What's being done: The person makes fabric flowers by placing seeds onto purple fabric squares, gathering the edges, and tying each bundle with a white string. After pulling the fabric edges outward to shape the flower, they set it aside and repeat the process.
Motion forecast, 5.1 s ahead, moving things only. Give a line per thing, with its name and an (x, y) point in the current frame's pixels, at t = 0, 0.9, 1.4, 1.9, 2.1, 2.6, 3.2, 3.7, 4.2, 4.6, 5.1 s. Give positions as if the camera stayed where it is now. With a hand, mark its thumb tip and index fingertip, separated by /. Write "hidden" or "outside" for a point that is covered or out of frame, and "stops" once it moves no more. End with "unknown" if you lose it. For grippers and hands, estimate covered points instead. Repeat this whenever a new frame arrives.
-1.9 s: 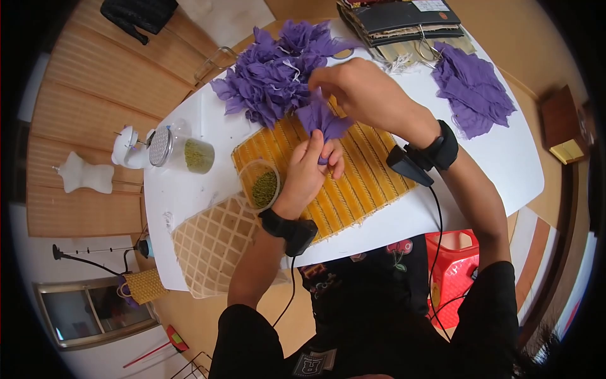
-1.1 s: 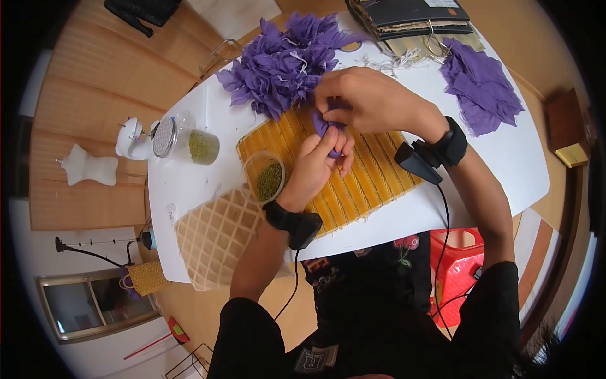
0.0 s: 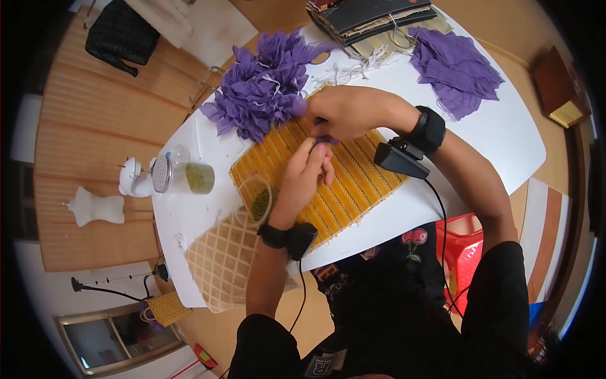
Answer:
purple fabric bundle: (323, 137) (305, 151) (312, 139) (308, 145) (309, 143) (297, 134) (292, 138) (293, 140) (299, 143) (299, 144) (290, 146)
white string: hidden hidden hidden hidden hidden (334, 98) (304, 118) (308, 161) (324, 163) (317, 161) (310, 155)
left hand: (318, 142)/(326, 156) (298, 144)/(302, 159) (313, 141)/(325, 137) (318, 146)/(310, 136) (313, 147)/(309, 142) (313, 144)/(310, 148) (303, 143)/(304, 137) (305, 145)/(307, 141) (314, 152)/(315, 147) (308, 151)/(308, 142) (299, 148)/(295, 136)
right hand: (318, 130)/(327, 130) (313, 153)/(310, 140) (312, 130)/(313, 123) (319, 140)/(323, 133) (318, 143)/(320, 139) (349, 75)/(343, 72) (322, 107)/(320, 103) (323, 142)/(322, 137) (324, 142)/(322, 132) (318, 138)/(318, 131) (311, 134)/(311, 139)

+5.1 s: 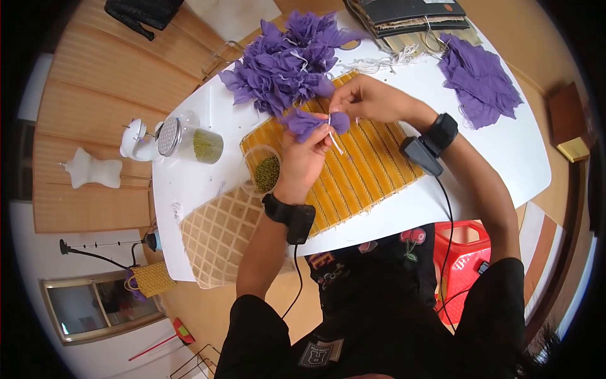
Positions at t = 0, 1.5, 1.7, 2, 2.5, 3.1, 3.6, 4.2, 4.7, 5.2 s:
white string: (332, 135) (342, 139) (339, 131) (339, 131) (334, 128) (333, 126) (336, 125) (335, 121) (338, 124) (339, 124)
left hand: (322, 127)/(320, 114) (334, 130)/(333, 120) (328, 122)/(327, 115) (329, 119)/(325, 114) (327, 119)/(323, 116) (325, 119)/(324, 117) (332, 121)/(329, 121) (332, 122)/(330, 119) (336, 125)/(333, 119) (339, 128)/(337, 121)
right hand: (337, 115)/(336, 121) (349, 130)/(344, 130) (342, 140)/(341, 147) (340, 143)/(342, 150) (338, 140)/(340, 147) (340, 137)/(347, 145) (341, 135)/(349, 130) (347, 126)/(345, 120) stops

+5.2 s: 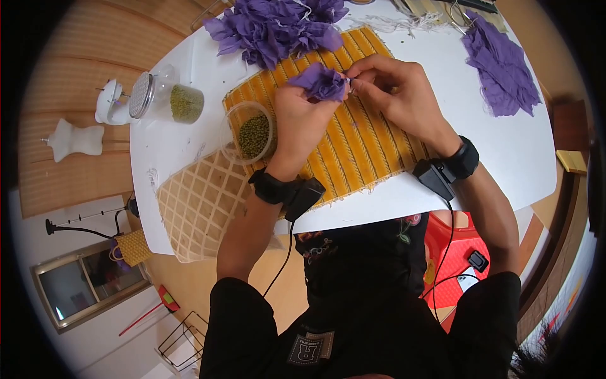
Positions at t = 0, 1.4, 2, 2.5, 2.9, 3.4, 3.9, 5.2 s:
purple fabric bundle: (320, 82) (313, 76) stops
left hand: (346, 87)/(344, 78) (330, 78)/(331, 72) (327, 74)/(328, 68) (328, 76)/(327, 69) (326, 75)/(326, 65) (329, 76)/(325, 66) (327, 74)/(322, 65) (332, 78)/(324, 67)
right hand: (359, 83)/(355, 76) (359, 97)/(349, 73) (349, 88)/(342, 86) (352, 87)/(349, 94) (355, 78)/(360, 100) (345, 94)/(357, 117) (347, 85)/(348, 105) (347, 90)/(339, 93)

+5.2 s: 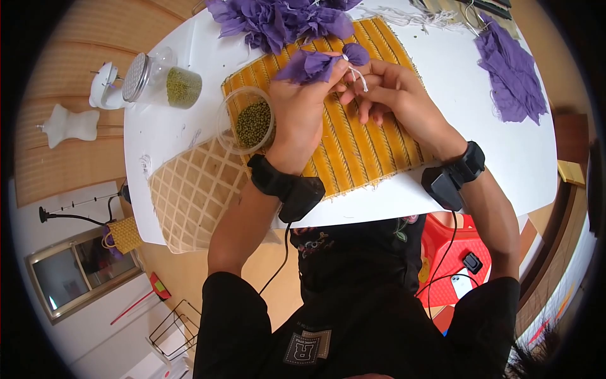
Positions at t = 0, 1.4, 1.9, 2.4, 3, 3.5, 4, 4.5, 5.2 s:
left hand: (343, 67)/(335, 54) (343, 64)/(335, 56) (338, 62)/(331, 53) (339, 64)/(333, 56) (350, 70)/(344, 60) (352, 69)/(349, 62) (348, 66)/(345, 63) stops
right hand: (358, 80)/(349, 83) (361, 76)/(355, 96) (363, 79)/(354, 85) (356, 82)/(356, 84) (359, 83)/(363, 70) (368, 74)/(371, 65) (365, 78)/(365, 68) stops

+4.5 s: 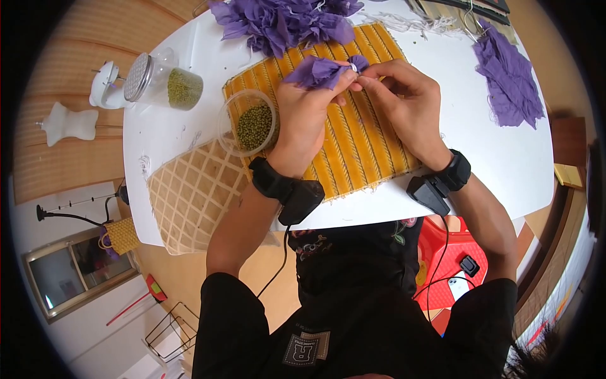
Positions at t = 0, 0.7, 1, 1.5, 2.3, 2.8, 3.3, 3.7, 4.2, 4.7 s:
purple fabric bundle: (323, 72) (324, 76) (323, 75) (323, 72) (329, 73) (325, 74) (325, 71) (335, 71) (346, 68) (344, 54)
white string: (354, 69) (355, 70) (354, 68) (355, 71) (356, 74) (353, 77) (354, 78) (362, 80) (356, 79) (349, 78)
left hand: (350, 73)/(346, 67) (348, 75)/(342, 68) (348, 73)/(345, 69) (349, 72)/(346, 69) (353, 78)/(353, 72) (350, 80)/(346, 72) (349, 80)/(347, 70) (351, 83)/(353, 78) (348, 82)/(353, 79) (334, 68)/(328, 59)
right hand: (365, 82)/(366, 74) (364, 82)/(363, 73) (366, 77)/(361, 76) (365, 77)/(356, 76) (364, 80)/(355, 80) (364, 83)/(354, 81) (368, 83)/(356, 74) (381, 76)/(368, 60) (386, 70)/(374, 55) (371, 86)/(372, 80)

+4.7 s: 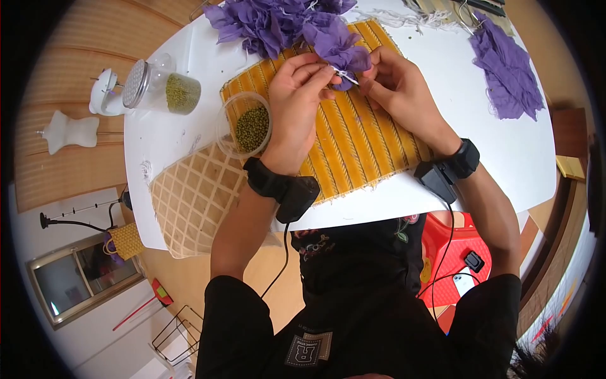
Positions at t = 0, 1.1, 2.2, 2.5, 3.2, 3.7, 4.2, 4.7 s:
purple fabric bundle: (338, 52) (329, 53) (337, 43) (335, 46) (234, 80) (221, 79) stops
white string: (345, 76) (346, 69) (351, 60) (348, 72) (240, 72) (235, 71) stops
clear plastic cup of green seeds: (246, 125) (246, 125) (246, 125) (246, 125) (246, 125) (270, 125) (286, 122) (286, 122)
left hand: (329, 67)/(322, 58) (325, 70)/(315, 62) (354, 80)/(339, 64) (357, 82)/(346, 80) (228, 85)/(223, 84) (243, 108)/(248, 109) (243, 95)/(254, 97) (238, 85)/(238, 77)
right hand: (366, 83)/(367, 77) (381, 61)/(388, 57) (376, 68)/(370, 63) (382, 73)/(370, 68) (366, 89)/(366, 81) (362, 85)/(361, 80) (302, 57)/(295, 57) (364, 62)/(359, 60)

